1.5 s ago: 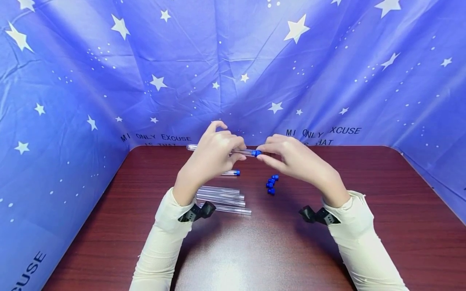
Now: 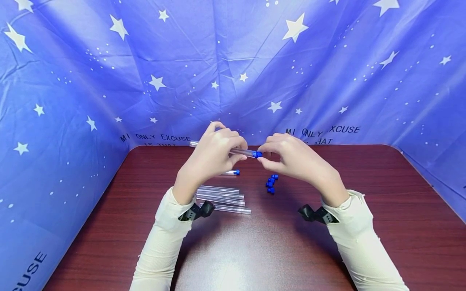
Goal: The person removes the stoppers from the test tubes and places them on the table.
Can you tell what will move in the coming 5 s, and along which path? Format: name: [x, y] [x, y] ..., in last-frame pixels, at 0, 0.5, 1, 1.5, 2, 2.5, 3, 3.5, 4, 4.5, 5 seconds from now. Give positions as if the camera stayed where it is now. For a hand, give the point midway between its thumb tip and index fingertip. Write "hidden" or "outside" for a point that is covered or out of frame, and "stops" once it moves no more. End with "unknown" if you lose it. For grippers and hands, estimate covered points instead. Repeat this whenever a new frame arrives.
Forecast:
clear test tube: [224, 149] [222, 149] [221, 150] [221, 149] [222, 150] [219, 156] [216, 162] [215, 169] [215, 172] [215, 175] [216, 177]
blue stopper: [258, 154] [257, 155] [261, 157] [269, 154] [271, 150] [266, 155] [264, 165] [267, 182] [267, 187] [268, 192] [269, 196]
left hand: [250, 154] [250, 154] [248, 154] [249, 154] [250, 154] [245, 160] [238, 169] [236, 176] stops
right hand: [266, 159] [266, 158] [270, 161] [279, 158] [281, 154] [276, 159] [275, 170] [279, 183] [279, 189] [279, 193] [281, 196]

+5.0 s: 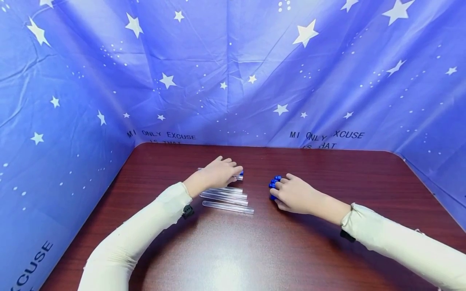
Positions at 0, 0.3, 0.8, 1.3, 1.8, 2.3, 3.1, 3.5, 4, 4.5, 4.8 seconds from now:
clear test tube: [221, 176] [220, 179] [220, 180] [220, 182] stops
left hand: [243, 179] [242, 181] [242, 182] [241, 184] [234, 184] [234, 184] [233, 184] [233, 183] [237, 183] [238, 174] [238, 166]
right hand: [284, 198] [284, 198] [283, 198] [283, 198] [284, 198] [285, 196] [284, 194] [284, 193] [283, 191] [278, 182] [268, 170]

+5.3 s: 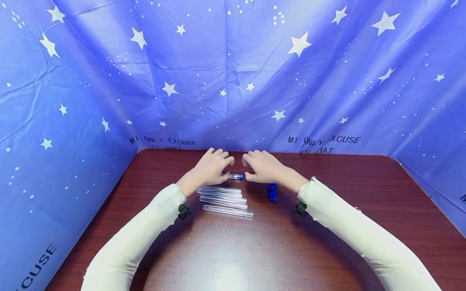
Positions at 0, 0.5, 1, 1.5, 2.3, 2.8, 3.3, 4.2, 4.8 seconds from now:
clear test tube with blue stopper: [221, 175] [221, 175] [221, 175] [221, 175] [221, 176] [223, 171] [230, 162] [245, 153] [247, 153]
left hand: [236, 170] [231, 174] [227, 176] [228, 177] [230, 178] [232, 173] [241, 163] [259, 155] [260, 155]
right hand: [252, 171] [249, 175] [248, 178] [248, 179] [245, 178] [249, 173] [259, 164] [279, 157] [280, 157]

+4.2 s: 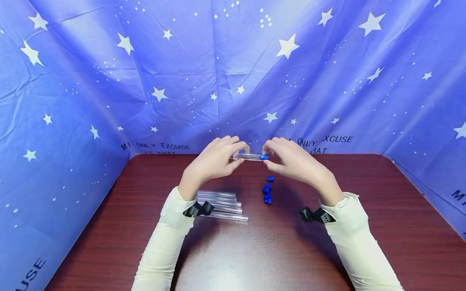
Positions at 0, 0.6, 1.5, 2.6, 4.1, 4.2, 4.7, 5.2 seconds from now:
clear test tube with blue stopper: [237, 157] [239, 157] [235, 157] [233, 160] [230, 155] stops

